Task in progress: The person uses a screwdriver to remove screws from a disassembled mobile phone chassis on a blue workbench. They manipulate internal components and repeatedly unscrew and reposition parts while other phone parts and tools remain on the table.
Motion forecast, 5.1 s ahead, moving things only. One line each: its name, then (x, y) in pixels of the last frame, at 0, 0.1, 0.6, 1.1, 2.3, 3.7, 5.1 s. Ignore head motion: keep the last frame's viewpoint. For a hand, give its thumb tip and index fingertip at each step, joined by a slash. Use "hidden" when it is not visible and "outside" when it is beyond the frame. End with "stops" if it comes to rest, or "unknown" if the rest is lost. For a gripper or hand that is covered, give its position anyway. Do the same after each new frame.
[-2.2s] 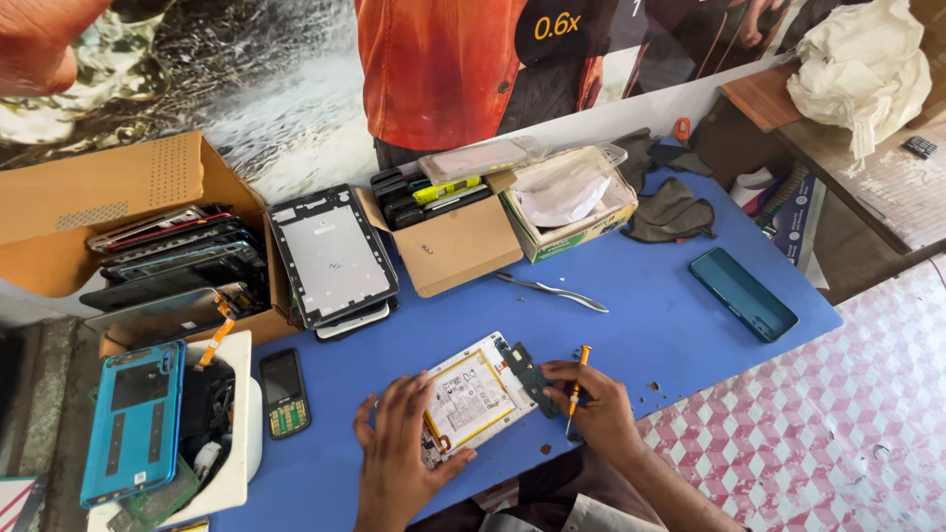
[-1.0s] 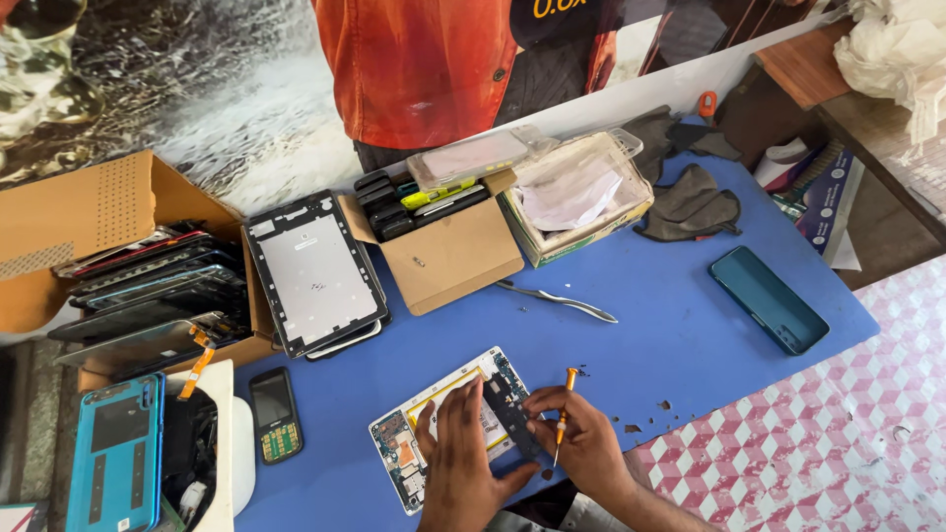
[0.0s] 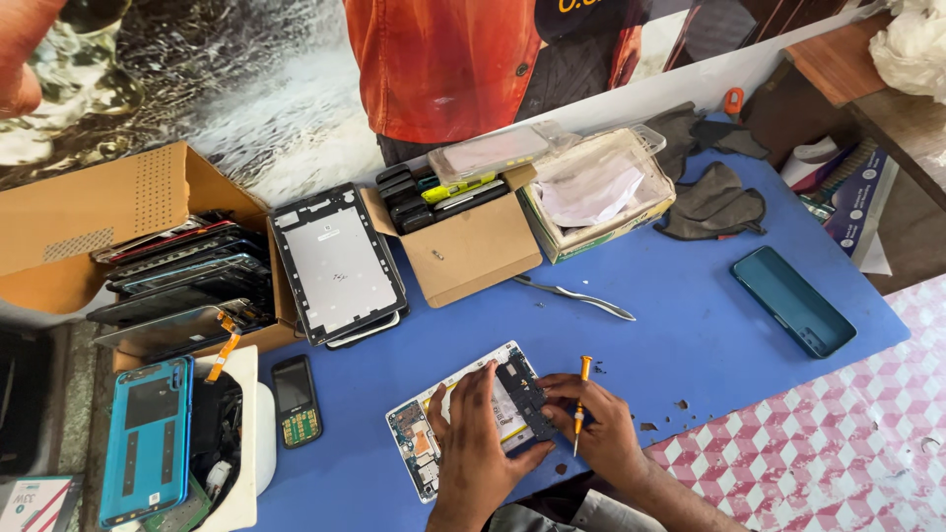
small orange screwdriver: (581, 403) (578, 404) (576, 403) (585, 404) (584, 360) (598, 391) (583, 393)
black plastic internal cover: (526, 398) (526, 401) (526, 405) (537, 412) (506, 395) (544, 374) (529, 384)
left hand: (551, 453)/(487, 365) (550, 454)/(490, 364) (547, 462)/(490, 372) (527, 442)/(474, 385) (506, 437)/(502, 426) (532, 452)/(520, 428) (520, 441)/(500, 416)
right hand: (545, 411)/(551, 393) (542, 411)/(550, 394) (540, 413)/(547, 398) (551, 412)/(556, 401) (552, 353)/(545, 343) (562, 397)/(564, 379) (550, 399)/(549, 385)

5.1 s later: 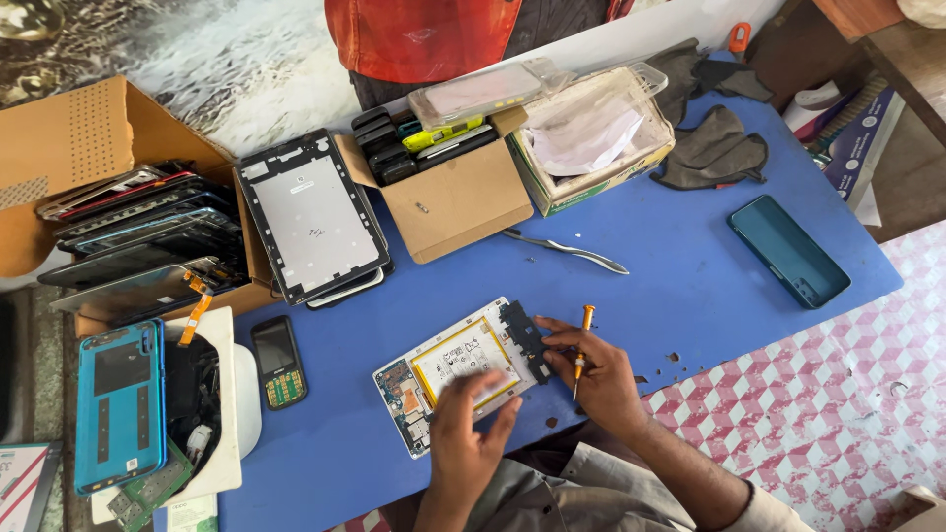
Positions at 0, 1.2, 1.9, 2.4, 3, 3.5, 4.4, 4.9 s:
small orange screwdriver: (582, 350) (572, 356) (559, 363) (540, 359) (534, 348) (535, 350) (539, 344) (543, 342)
left hand: (517, 399)/(496, 375) (537, 392)/(482, 312) (532, 388)/(482, 312) (531, 385)/(490, 323) (527, 379)/(489, 322) (527, 382)/(493, 325) (527, 385)/(495, 323) (534, 389)/(498, 329)
right hand: (548, 356)/(547, 342) (542, 359)/(539, 342) (534, 372)/(530, 347) (538, 367)/(512, 341) (522, 355)/(515, 335) (523, 354)/(511, 334) (528, 350)/(521, 334) (534, 351)/(522, 332)

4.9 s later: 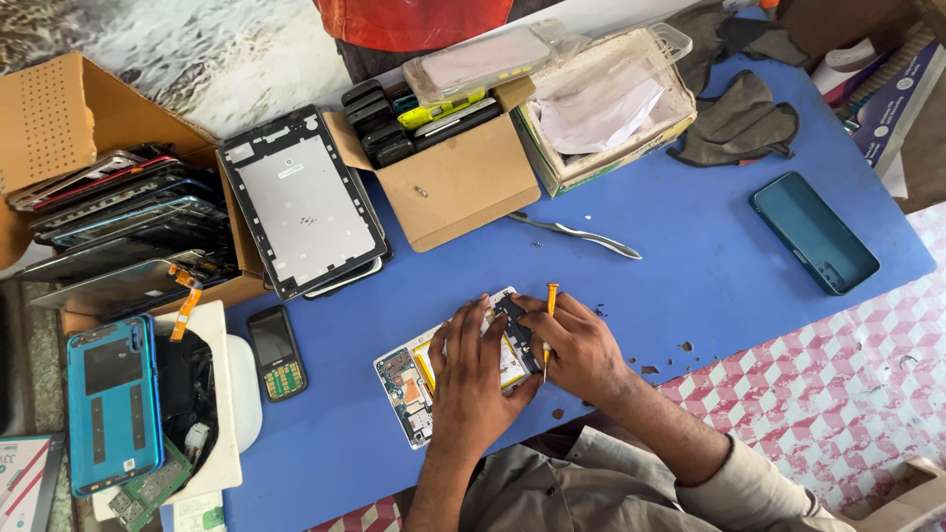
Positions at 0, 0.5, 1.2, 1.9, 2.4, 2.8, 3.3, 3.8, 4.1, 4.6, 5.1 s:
right hand: (538, 339)/(526, 321) (536, 320)/(525, 309) (532, 337)/(522, 316) (535, 340)/(531, 327) (548, 324)/(537, 314) (541, 332)/(526, 315) (534, 334)/(511, 309) (534, 336)/(508, 310) (533, 336)/(512, 311) (543, 333)/(521, 308) (536, 317)/(522, 300)

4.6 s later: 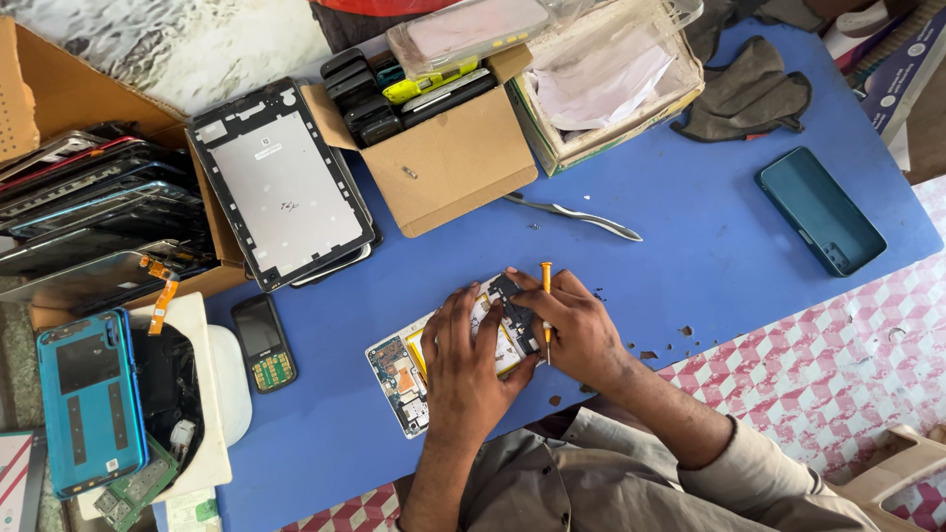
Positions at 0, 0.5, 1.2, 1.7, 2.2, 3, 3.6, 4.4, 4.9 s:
small orange screwdriver: (547, 312) (549, 306) (543, 305) (565, 293) (600, 275) (589, 280) stops
black plastic internal cover: (516, 313) (517, 312) (516, 315) (523, 315) (545, 300) stops
left hand: (532, 358)/(497, 304) (532, 360)/(500, 304) (532, 364)/(485, 290) (534, 365)/(485, 290) (536, 360)/(483, 289) (536, 361)/(485, 290) (536, 361)/(485, 289) (473, 346)/(459, 326) (337, 410)/(333, 401)
right hand: (540, 321)/(517, 296) (533, 305)/(519, 288) (525, 309)/(510, 290) (530, 309)/(530, 288) (554, 288)/(568, 266) (549, 290)/(556, 274) (547, 291)/(555, 276) (553, 283)/(560, 268) (557, 285)/(560, 275)

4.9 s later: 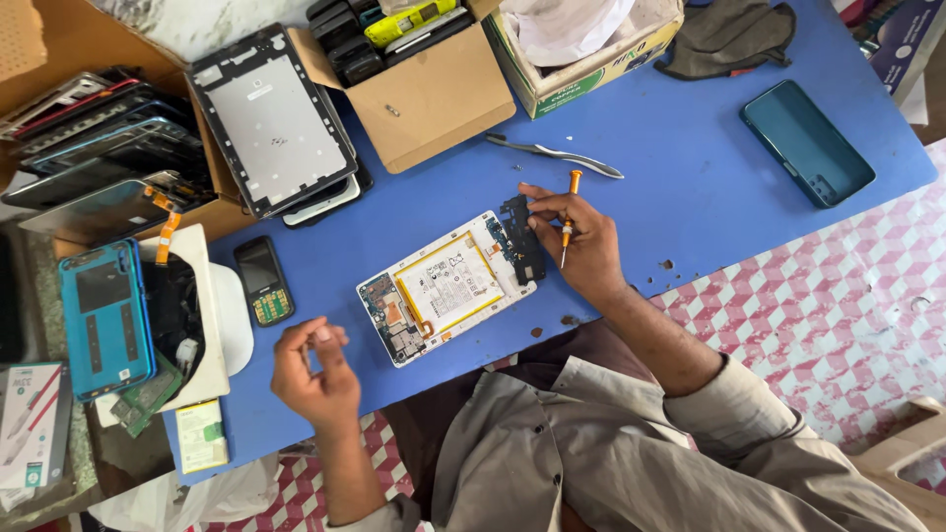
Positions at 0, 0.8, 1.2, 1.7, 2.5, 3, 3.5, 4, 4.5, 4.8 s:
small orange screwdriver: (569, 219) (568, 224) (569, 220) (562, 220) (556, 234) (581, 236) (546, 269) (592, 287) (582, 319) (556, 319)
black plastic internal cover: (522, 239) (519, 245) (520, 240) (517, 241) (509, 258) (509, 261) (490, 285) (494, 280) (486, 291) (493, 294)
left hand: (323, 327)/(321, 321) (324, 326)/(324, 324) (322, 318)/(325, 320) (303, 322)/(313, 324) (306, 322)/(315, 324) (327, 322)/(321, 322) (515, 308)/(473, 280) (522, 330)/(477, 293) (512, 323)/(481, 310) (522, 335)/(481, 314)
right hand: (535, 220)/(536, 209) (534, 226)/(533, 215) (535, 224)/(532, 210) (527, 225)/(525, 210) (519, 241)/(514, 221) (551, 230)/(538, 216) (516, 273)/(501, 258) (560, 286)/(548, 274) (549, 315)/(540, 304) (533, 322)/(526, 311)

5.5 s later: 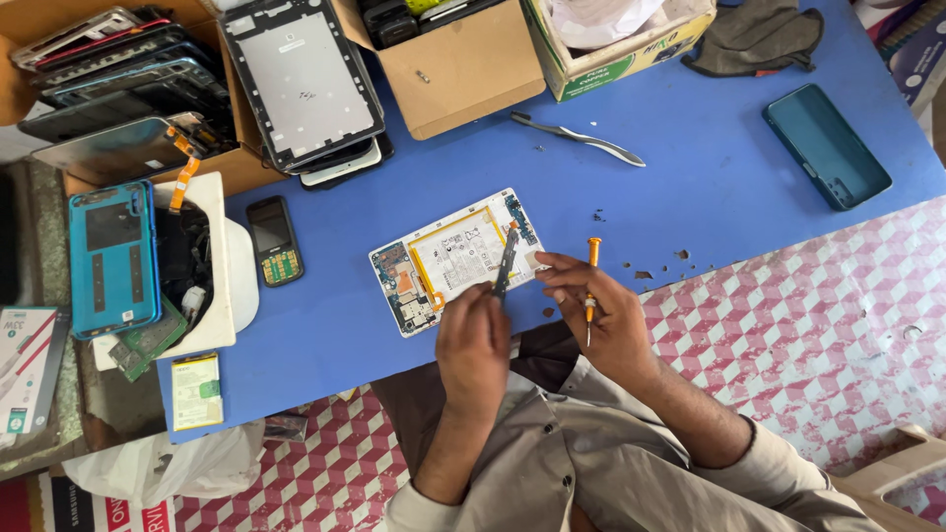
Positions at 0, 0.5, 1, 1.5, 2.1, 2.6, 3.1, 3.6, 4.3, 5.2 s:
small orange screwdriver: (591, 291) (577, 293) (592, 273) (639, 232) (728, 148) (715, 143) (711, 144) (710, 144) (711, 147) (718, 148)
black plastic internal cover: (506, 265) (523, 285) (536, 275) (509, 245) (517, 221) (518, 222) (520, 220) (519, 220) (521, 223) (527, 226)
left hand: (496, 298)/(490, 294) (501, 316)/(509, 312) (547, 334)/(491, 247) (528, 293)/(477, 197) (527, 272)/(485, 170) (529, 269)/(506, 198) (535, 253)/(510, 198) (533, 250)/(516, 195) (536, 255)/(514, 203) (541, 255)/(508, 195)
right hand: (558, 292)/(552, 275) (536, 311)/(544, 295) (552, 289)/(556, 274) (593, 241)/(597, 231) (693, 132)/(692, 137) (679, 131)/(682, 137) (676, 132)/(680, 137) (674, 133)/(679, 137) (677, 136)/(679, 139) (682, 142)/(683, 140)

